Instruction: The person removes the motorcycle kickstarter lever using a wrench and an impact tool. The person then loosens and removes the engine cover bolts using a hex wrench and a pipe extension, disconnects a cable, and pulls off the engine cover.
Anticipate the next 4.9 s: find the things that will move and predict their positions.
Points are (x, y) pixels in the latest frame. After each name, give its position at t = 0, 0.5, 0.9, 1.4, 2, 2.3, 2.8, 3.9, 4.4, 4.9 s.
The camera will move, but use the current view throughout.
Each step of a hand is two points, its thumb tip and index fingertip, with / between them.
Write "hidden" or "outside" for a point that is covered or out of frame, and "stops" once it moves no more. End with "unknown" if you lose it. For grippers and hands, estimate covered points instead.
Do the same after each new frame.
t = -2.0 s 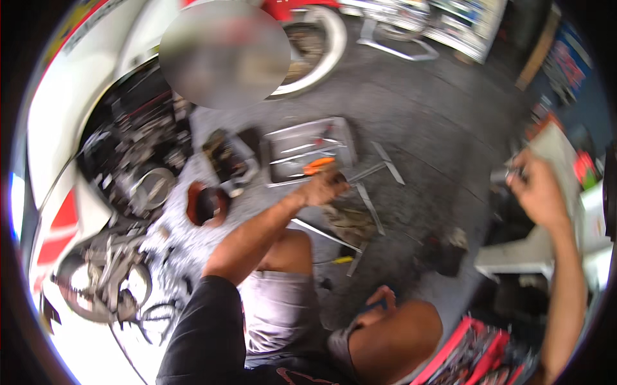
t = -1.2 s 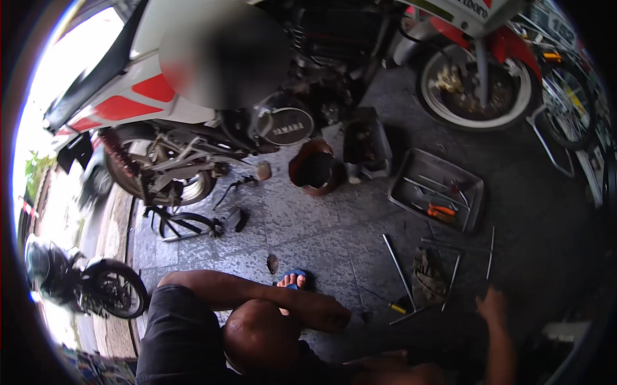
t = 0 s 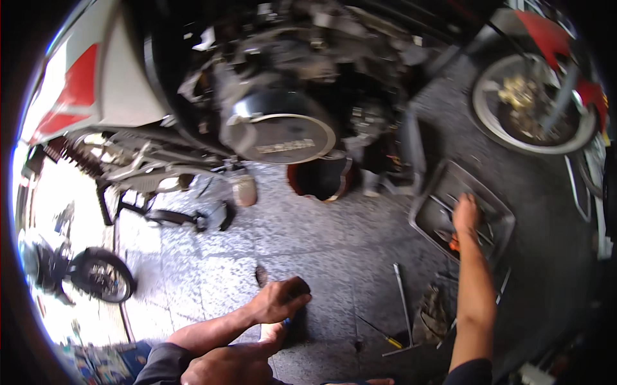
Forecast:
L-shaped hex key: (455, 199) (371, 239) (354, 239) (334, 235) (358, 194) (359, 187) (344, 176) (330, 188) stops
long T-handle socket wrench: (404, 306) (404, 306) (404, 306) (404, 306) (404, 306) (404, 306) (404, 306) (404, 306) (414, 294) (431, 305)
left hand: (307, 298)/(305, 291) (335, 274)/(334, 263) (336, 256)/(335, 267) (314, 202)/(320, 205) (340, 179)/(353, 192) (337, 166)/(346, 178) (315, 151)/(329, 167) (310, 157)/(339, 170) (352, 289)/(354, 287) (327, 335)/(355, 306)
right hand: (460, 202)/(461, 200) (395, 221)/(396, 216) (361, 235)/(357, 239) (344, 258)/(334, 263) (355, 242)/(350, 223) (348, 231)/(367, 207) (328, 225)/(341, 202) (373, 268)/(378, 265) (413, 317)/(417, 314) (440, 305)/(428, 299)

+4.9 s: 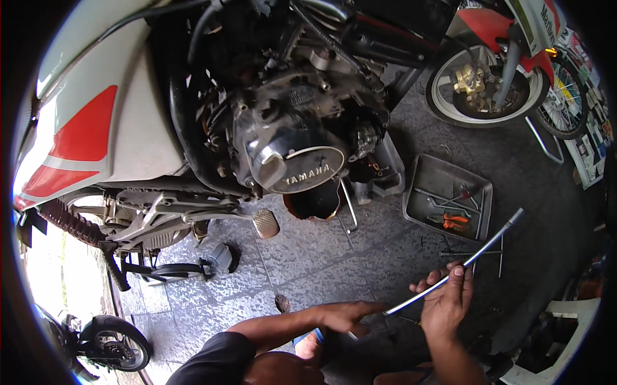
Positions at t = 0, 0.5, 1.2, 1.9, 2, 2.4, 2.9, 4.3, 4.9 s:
L-shaped hex key: (349, 205) (349, 205) (349, 205) (349, 180) (348, 174) (331, 173) (326, 193) (297, 195) (319, 187)
long T-handle socket wrench: (453, 273) (252, 288) (253, 273) (261, 254) (258, 247) (284, 260) (236, 277) (223, 268) (313, 262)
left hand: (371, 334)/(386, 301) (156, 289)/(175, 292) (160, 279)/(184, 286) (146, 253)/(172, 257) (131, 243)/(156, 254) (246, 258)/(258, 263) (176, 270)/(184, 266) (129, 261)/(146, 271) (277, 263)/(295, 273)
right hand: (463, 267)/(451, 266) (314, 272)/(290, 260) (338, 234)/(313, 230) (358, 184)/(342, 178) (350, 182)/(336, 177) (338, 188)/(331, 177) (324, 213)/(312, 206) (297, 203)/(288, 199) (324, 201)/(316, 191)

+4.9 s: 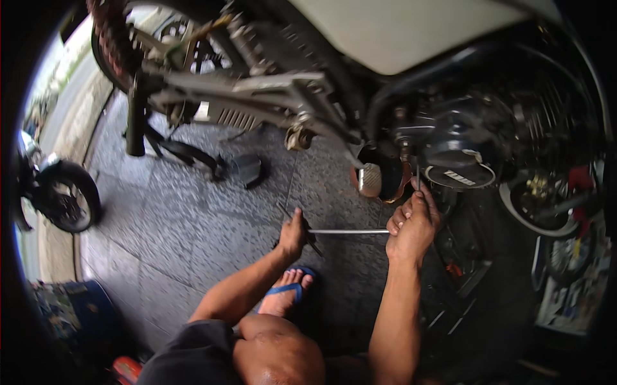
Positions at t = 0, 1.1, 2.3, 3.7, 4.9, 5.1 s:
L-shaped hex key: (418, 176) (388, 158) (380, 155) (425, 138) (426, 155) (479, 150)
long T-handle socket wrench: (352, 232) (255, 212) (248, 202) (294, 212) (363, 240) (354, 231)
left hand: (296, 207)/(306, 226) (160, 171)/(178, 193) (119, 115)/(140, 142) (175, 176)/(198, 192) (323, 209)/(333, 228) (251, 185)/(268, 205)
right hand: (417, 192)/(411, 177) (392, 183)/(380, 162) (382, 179)/(372, 167) (431, 171)/(412, 154) (432, 188)/(426, 175) (483, 189)/(467, 171)

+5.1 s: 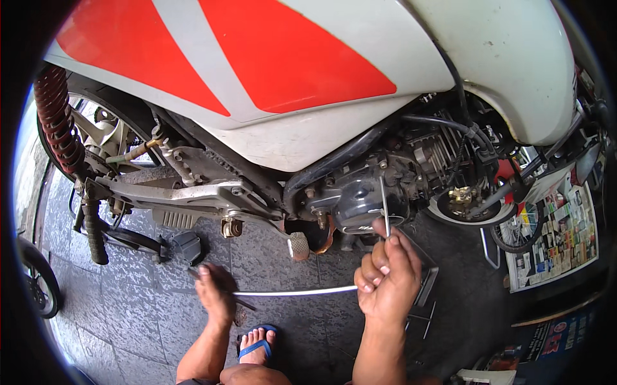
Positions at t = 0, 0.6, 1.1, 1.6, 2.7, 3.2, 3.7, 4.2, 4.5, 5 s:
L-shaped hex key: (385, 206) (385, 195) (385, 194) (395, 202) (425, 199) (429, 216) (425, 211) (425, 207) (419, 203) (432, 204)
long T-handle socket wrench: (297, 292) (279, 293) (227, 308) (334, 291) (363, 274) (377, 288) (393, 281) (389, 275) (388, 273) (350, 313)
left hand: (201, 266)/(219, 280) (158, 267)/(177, 279) (54, 241)/(58, 210) (264, 265)/(278, 283) (197, 237)/(216, 253) (309, 268)/(319, 282) (266, 261)/(280, 276) (292, 258)/(301, 275) (357, 265)/(358, 276) (320, 299)/(312, 314)
right hand: (394, 236)/(377, 225) (401, 225)/(382, 212) (401, 217)/(382, 198) (400, 233)/(387, 216) (433, 214)/(419, 205) (427, 236)/(418, 227) (428, 225)/(418, 218) (427, 220)/(418, 216) (424, 215)/(415, 220) (430, 220)/(424, 222)

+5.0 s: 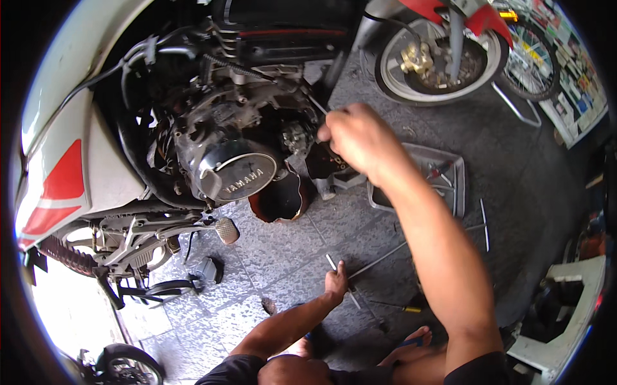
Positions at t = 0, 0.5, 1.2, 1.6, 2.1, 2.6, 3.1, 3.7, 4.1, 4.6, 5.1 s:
L-shaped hex key: (317, 104) (329, 150) hidden hidden hidden hidden (317, 185) (329, 186) (329, 170) (316, 149) (314, 147)
long T-handle socket wrench: (379, 260) (394, 266) (394, 266) (394, 266) (394, 266) (394, 266) (370, 260) (307, 242) (300, 234) (311, 231) (336, 220)
left hand: (343, 258)/(346, 276) (311, 160)/(331, 169) (336, 161)/(340, 175) (324, 156)/(324, 175) (318, 155)/(319, 171) (306, 145)/(325, 162) (362, 265)/(363, 253) (299, 271)/(290, 276) (286, 265)/(279, 271) (269, 254)/(263, 258) (355, 234)/(358, 228)
right hand: (327, 124)/(330, 130) (305, 129)/(306, 135) (358, 112)/(359, 128) (358, 124)/(358, 133) (353, 131)/(356, 139) (318, 196)/(324, 199) (316, 185)/(320, 194) (330, 174)/(331, 185) (331, 176)/(333, 187) (315, 153)/(307, 166) (317, 154)/(317, 166)

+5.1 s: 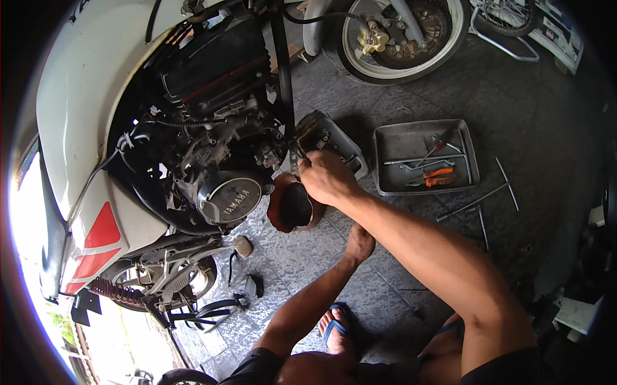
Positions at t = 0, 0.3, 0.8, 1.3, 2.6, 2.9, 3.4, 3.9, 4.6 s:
L-shaped hex key: (302, 154) (306, 151) (310, 154) hidden (307, 165) (308, 177) (309, 177) (310, 183) (311, 183)
long T-handle socket wrench: (330, 215) (345, 208) (394, 239) hidden (407, 209) (407, 209) (407, 209) hidden hidden
left hand: (375, 224)/(378, 218) (359, 225)/(360, 226) (416, 265)/(416, 274) (296, 160)/(320, 154) (290, 154)/(304, 155) stops
right hand: (305, 160)/(311, 170) (316, 174)/(315, 174) (315, 162)/(323, 168) (305, 161)/(311, 169) (317, 173)/(319, 198) (326, 185)/(327, 178) (319, 191)/(322, 183) (306, 176)/(311, 179) (306, 174)/(313, 176)

